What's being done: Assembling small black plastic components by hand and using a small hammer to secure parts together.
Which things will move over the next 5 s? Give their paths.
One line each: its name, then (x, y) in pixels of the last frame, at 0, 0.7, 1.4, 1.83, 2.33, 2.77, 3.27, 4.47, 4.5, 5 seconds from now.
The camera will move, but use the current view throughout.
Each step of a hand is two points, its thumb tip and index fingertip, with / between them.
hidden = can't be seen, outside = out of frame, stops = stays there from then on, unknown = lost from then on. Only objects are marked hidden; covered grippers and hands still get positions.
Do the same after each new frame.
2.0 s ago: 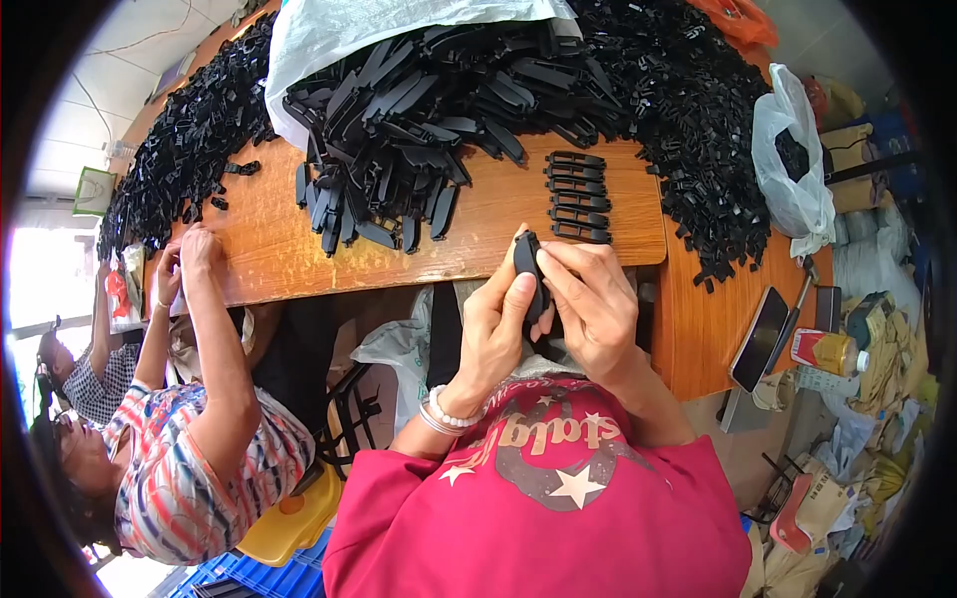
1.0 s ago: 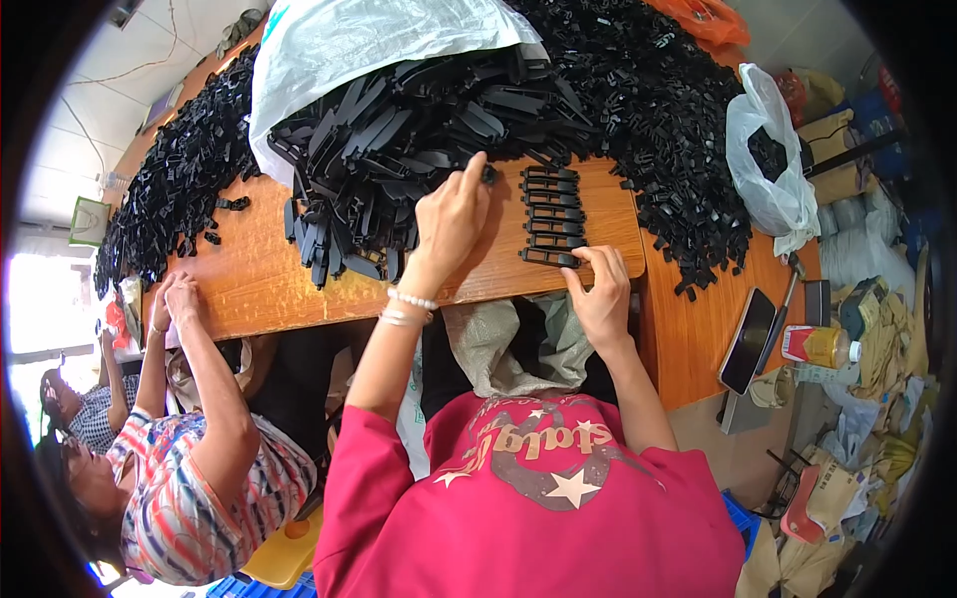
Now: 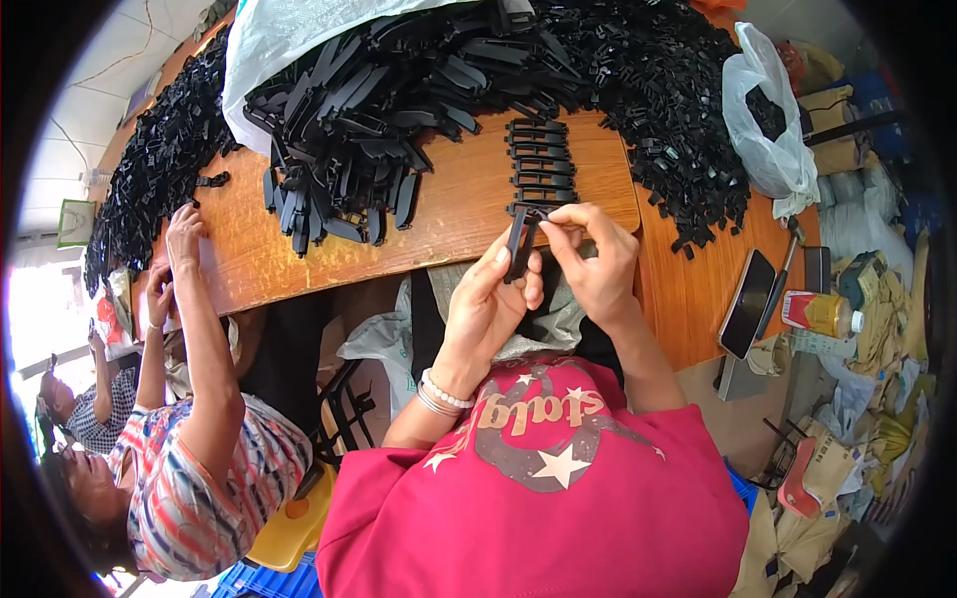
small hammer with black grip: (781, 278) (781, 278) (781, 278) (781, 278) (786, 269) (789, 264) (812, 279) (580, 273) (580, 270) (592, 254)
long black plastic piece: (522, 242) (525, 264) (525, 297) (537, 236) (535, 235) (535, 227) (540, 228) (548, 227) stops
small black plastic clip: (541, 217) (539, 241) hidden hidden hidden hidden hidden hidden hidden hidden
left hand: (498, 248)/(529, 220) (514, 277)/(525, 232) (508, 279)/(544, 271) (518, 247)/(523, 222) (538, 239)/(523, 219) (531, 239)/(524, 216) (529, 241)/(523, 220) (535, 248)/(545, 222) (534, 248)/(544, 223) (549, 247)/(549, 208)
right hand: (546, 225)/(558, 220) (542, 259)/(551, 249) (540, 294)/(535, 267) (631, 241)/(642, 224) (766, 253)/(771, 260) (777, 270)/(785, 271) (791, 292)/(812, 279) (602, 286)/(608, 239) (598, 285)/(602, 238) (603, 267)/(607, 221)

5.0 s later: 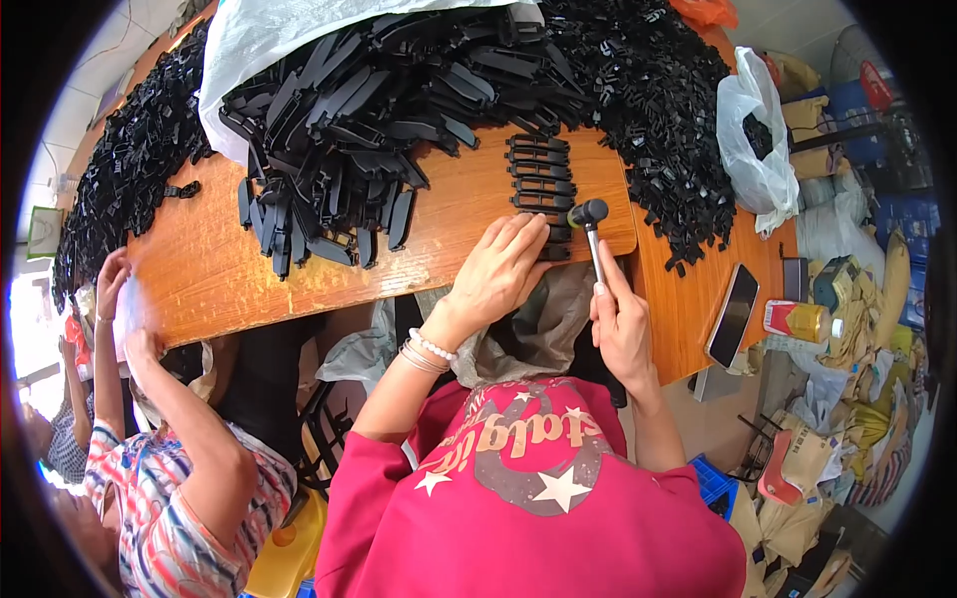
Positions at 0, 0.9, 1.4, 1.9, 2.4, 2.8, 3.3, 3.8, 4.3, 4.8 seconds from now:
small hammer with black grip: (601, 284) (597, 251) (594, 237) (602, 204) (752, 282) (765, 285) stops
left hand: (543, 268)/(545, 230) (568, 274)/(544, 201) (567, 273)/(541, 186) (572, 273)/(540, 174) (570, 270)/(549, 171) (551, 262)/(550, 181) (514, 172)/(515, 138) (527, 162)/(537, 142) (481, 217)/(480, 203) (492, 228)/(522, 187)
right hand: (598, 289)/(602, 243) (592, 256)/(598, 215) (592, 236)/(592, 194) (596, 212)/(599, 167) (756, 263)/(773, 241) (760, 275)/(769, 270) (660, 265)/(660, 256) (533, 271)/(541, 263) (587, 207)/(587, 193) (568, 210)/(587, 175)

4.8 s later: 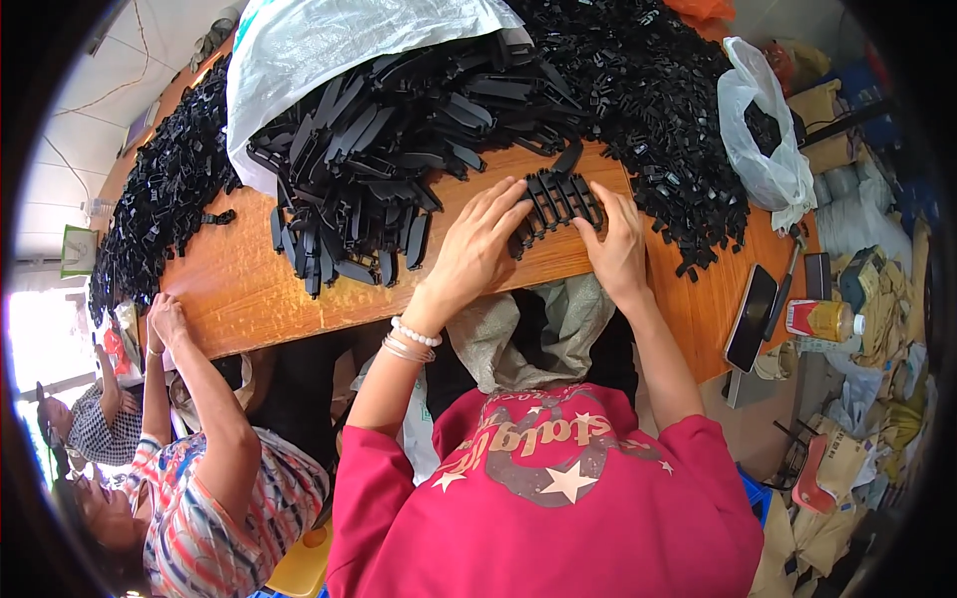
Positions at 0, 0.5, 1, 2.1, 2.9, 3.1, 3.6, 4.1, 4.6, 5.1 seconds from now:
row of black plastic pieces: (553, 203) (554, 186) (572, 183) hidden (535, 191) (542, 192) (552, 210) stops
small black plastic clip: hidden hidden hidden hidden hidden hidden (615, 153) (614, 153) (590, 236) (567, 255)
left hand: (505, 241)/(529, 201) (557, 225)/(556, 188) (592, 245)/(570, 192) unknown
right hand: (579, 219)/(594, 184) (574, 200)/(577, 174) (591, 168)/(585, 147) (609, 149)/(595, 118) (570, 169)/(562, 159) (571, 173)/(567, 158) (627, 161)/(624, 152) (609, 160)/(616, 153) (588, 240)/(595, 232) (572, 262)/(573, 251)

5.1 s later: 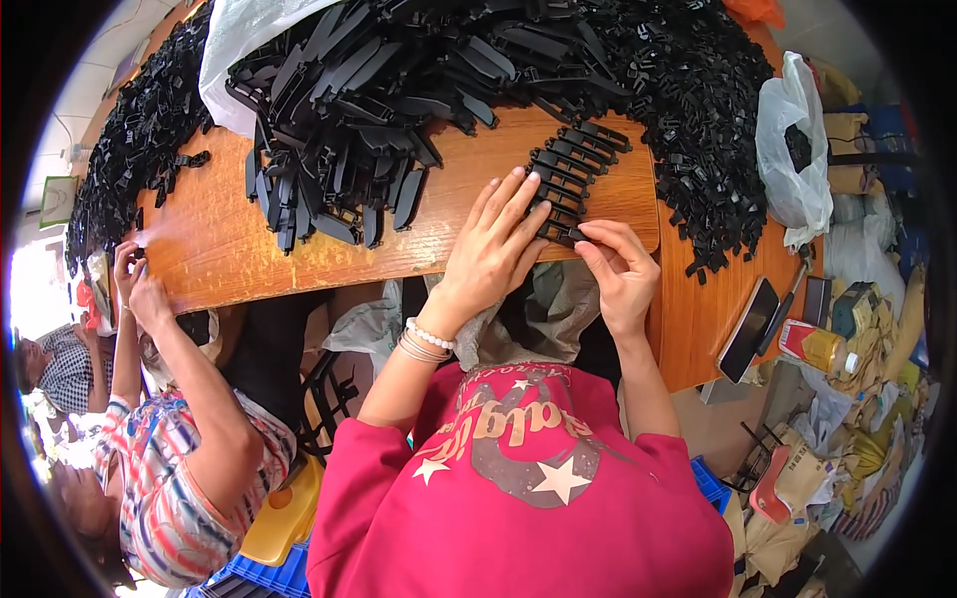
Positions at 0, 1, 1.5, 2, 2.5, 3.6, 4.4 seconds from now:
right hand: (580, 243)/(583, 232) (568, 246)/(570, 235) (654, 155)/(654, 147) (658, 142)/(656, 134) (584, 216)/(587, 209) (580, 224)/(574, 212) (574, 231)/(585, 213)

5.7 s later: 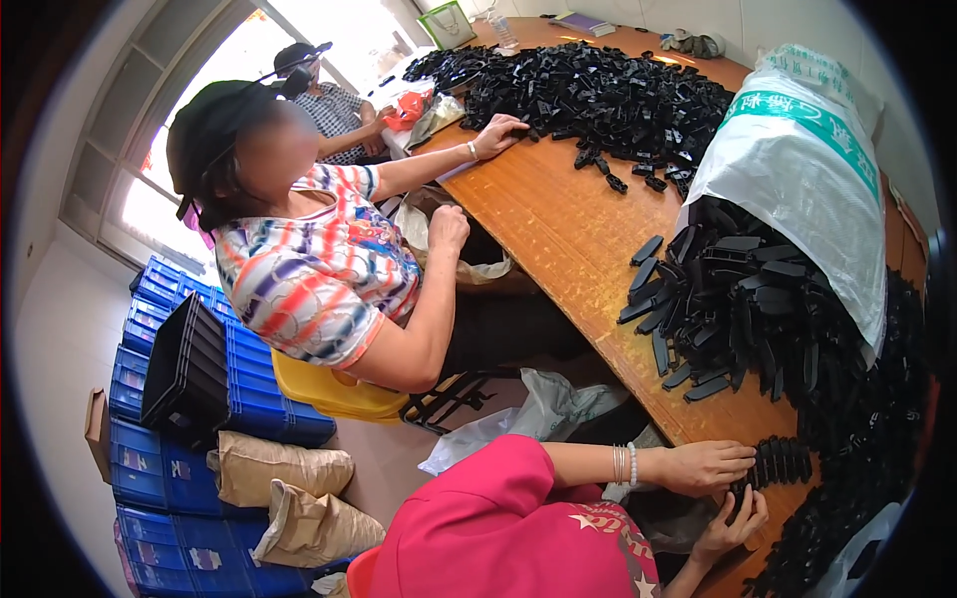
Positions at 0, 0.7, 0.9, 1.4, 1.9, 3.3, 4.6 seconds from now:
right hand: (735, 496)/(749, 489) (729, 496)/(753, 493) (809, 490)/(814, 486) (810, 477)/(829, 467) (816, 495)/(836, 482) (754, 472)/(754, 478) (762, 477)/(769, 474)

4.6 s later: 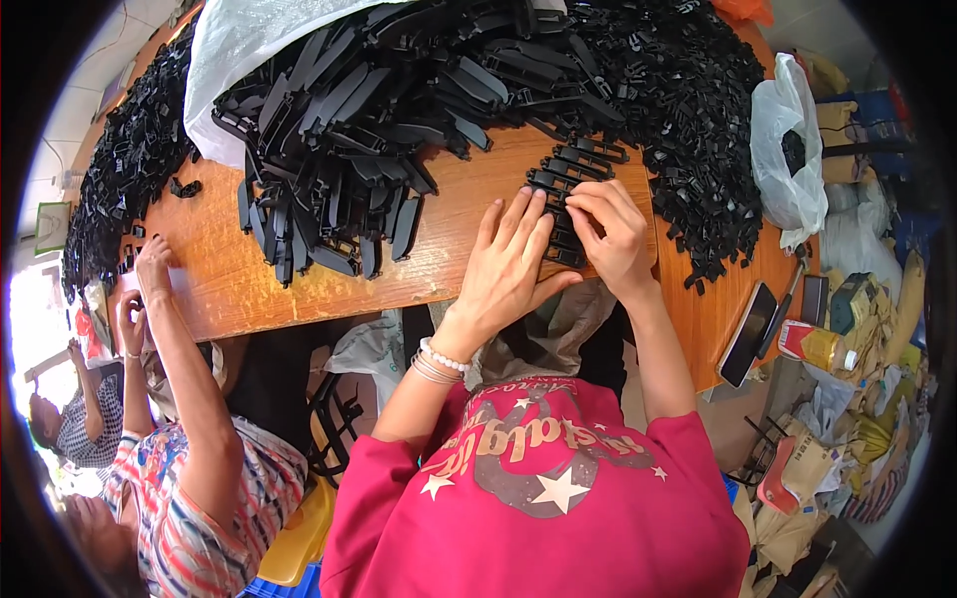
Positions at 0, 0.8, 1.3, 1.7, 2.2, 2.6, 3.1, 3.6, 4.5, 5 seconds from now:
left hand: (573, 277)/(546, 214) (573, 277)/(546, 215) (573, 288)/(549, 222) (588, 276)/(555, 201) (588, 272)/(557, 197) (587, 269)/(556, 194) (604, 256)/(575, 184) unknown
right hand: (574, 208)/(576, 200) (573, 218)/(571, 206) (633, 149)/(636, 141) (635, 153)/(638, 134) (574, 197)/(578, 189) (575, 200)/(576, 188) (632, 133)/(633, 119) (649, 143)/(656, 119) (585, 184)/(585, 176) (630, 145)/(631, 139)

